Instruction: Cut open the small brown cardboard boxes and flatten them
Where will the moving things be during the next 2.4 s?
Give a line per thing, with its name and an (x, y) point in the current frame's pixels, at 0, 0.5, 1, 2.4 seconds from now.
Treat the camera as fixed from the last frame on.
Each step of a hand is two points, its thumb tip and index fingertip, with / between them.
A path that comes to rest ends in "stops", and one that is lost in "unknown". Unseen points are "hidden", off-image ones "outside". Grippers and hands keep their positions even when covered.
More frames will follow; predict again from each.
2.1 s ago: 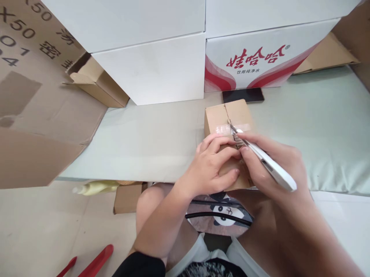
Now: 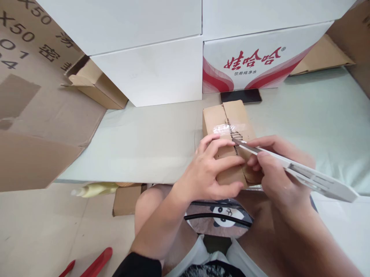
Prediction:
small brown cardboard box with torn patch: (229, 138) (230, 142) (231, 140) (196, 133)
white utility knife: (295, 170) (292, 168) (296, 165) (253, 134)
left hand: (241, 186)/(246, 163) (239, 188)/(243, 167) (232, 177)/(231, 162) (158, 124)/(157, 121)
right hand: (255, 153)/(248, 147) (257, 149)/(249, 142) (266, 148)/(261, 136) (253, 145)/(256, 127)

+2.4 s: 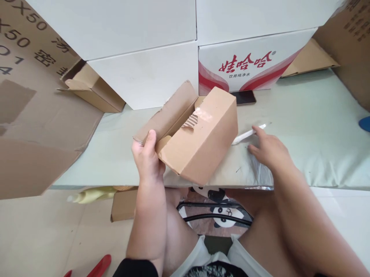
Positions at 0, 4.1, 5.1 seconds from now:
small brown cardboard box with torn patch: (194, 135) (217, 130) (226, 121)
left hand: (156, 126)/(156, 124) (171, 130)/(155, 124) (185, 141)/(178, 128)
right hand: (250, 145)/(251, 127) (254, 132)/(253, 131) (258, 126)/(254, 123)

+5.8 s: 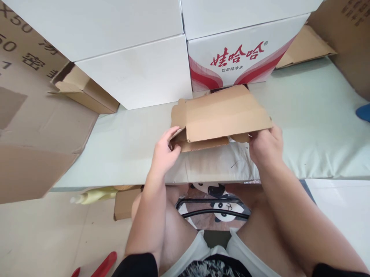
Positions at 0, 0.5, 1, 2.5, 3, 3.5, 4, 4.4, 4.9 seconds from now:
small brown cardboard box with torn patch: (220, 118) (223, 120) (225, 121) (229, 114) (229, 113) (227, 112) (225, 98) (195, 98) (200, 137)
left hand: (176, 147)/(181, 128) (175, 147)/(187, 136) (177, 153)/(181, 156) (198, 161)/(197, 140) (195, 152)/(196, 139) (196, 152)/(198, 140) (185, 134)/(167, 123) (159, 129)/(152, 124) (165, 137)/(159, 131)
right hand: (250, 122)/(247, 119) (258, 120)/(260, 116) (258, 121)/(259, 118) (264, 115)/(262, 115) (254, 118)/(257, 117) (248, 121)/(251, 120) (260, 115)/(259, 114) (261, 117)/(248, 117) (224, 149)/(219, 142)

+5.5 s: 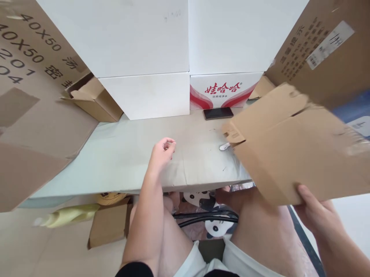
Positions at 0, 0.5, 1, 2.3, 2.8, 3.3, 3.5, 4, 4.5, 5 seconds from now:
small brown cardboard box with torn patch: (298, 146) (308, 70) (263, 94) stops
small brown cardboard box with clear tape: (94, 101) (94, 101) (94, 101) (94, 101) (94, 101) (83, 129) (103, 136) (194, 139) (205, 143) (201, 138)
left hand: (175, 144)/(175, 144) (184, 146)/(183, 147) (181, 145)/(181, 147) (187, 150)/(187, 154) (115, 121)/(114, 121) (89, 133)/(66, 133) (101, 146)/(78, 140) (185, 154)/(180, 148) (189, 162)/(190, 164) (163, 142)/(161, 135)
right hand: (294, 181)/(292, 174) (289, 96)/(294, 96) (252, 140)/(252, 136) (255, 147)/(254, 143) unknown

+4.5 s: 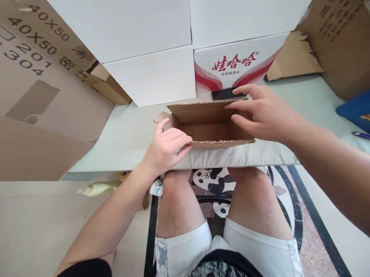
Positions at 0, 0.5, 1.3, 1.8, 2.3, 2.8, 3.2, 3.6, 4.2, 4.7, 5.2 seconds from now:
small brown cardboard box with clear tape: (208, 126) (203, 122) (206, 120) (204, 121) (205, 125) (204, 126) (201, 122) (207, 128) (211, 128) (200, 132) (201, 132)
left hand: (188, 143)/(189, 146) (162, 124)/(160, 117) (176, 117)/(181, 100) (185, 125)/(171, 100) (185, 124)/(181, 111) (186, 138)/(182, 116) (183, 132)/(174, 112) (173, 126)/(182, 131) (177, 146)/(179, 149) (198, 125)/(203, 125) (189, 126)/(202, 125)
right hand: (232, 116)/(224, 114) (218, 123)/(217, 105) unknown

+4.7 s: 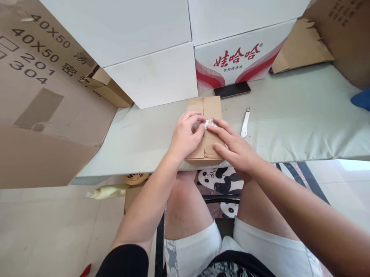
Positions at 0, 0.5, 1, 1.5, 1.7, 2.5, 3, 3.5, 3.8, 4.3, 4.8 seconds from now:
white utility knife: (246, 123) (246, 123) (261, 129) (245, 132) (234, 133) (237, 144) (234, 143) (232, 145) (237, 151) (297, 154) (254, 139)
small brown cardboard box with clear tape: (205, 130) (207, 130) (215, 131) (216, 132) (211, 132) (211, 132) (211, 133) (211, 132) (210, 132) (216, 130) (216, 130)
left hand: (202, 123)/(207, 122) (193, 125)/(207, 123) (201, 131)/(203, 115) (202, 131)/(200, 116) (203, 130)/(200, 116) (204, 131)/(202, 118) (204, 131)/(202, 118) (204, 131)/(202, 118) (204, 132)/(201, 119) (206, 131)/(202, 119) (217, 137)/(211, 121)
right hand: (212, 144)/(204, 126) (240, 132)/(241, 122) (264, 133)/(263, 128) unknown

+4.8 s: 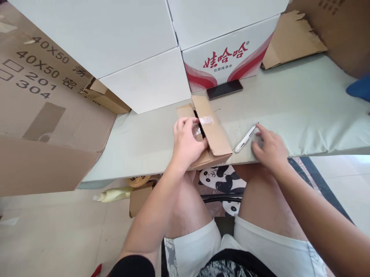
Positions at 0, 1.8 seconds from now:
small brown cardboard box with clear tape: (205, 132) (241, 221)
left hand: (206, 138)/(199, 124) (198, 172)/(196, 173)

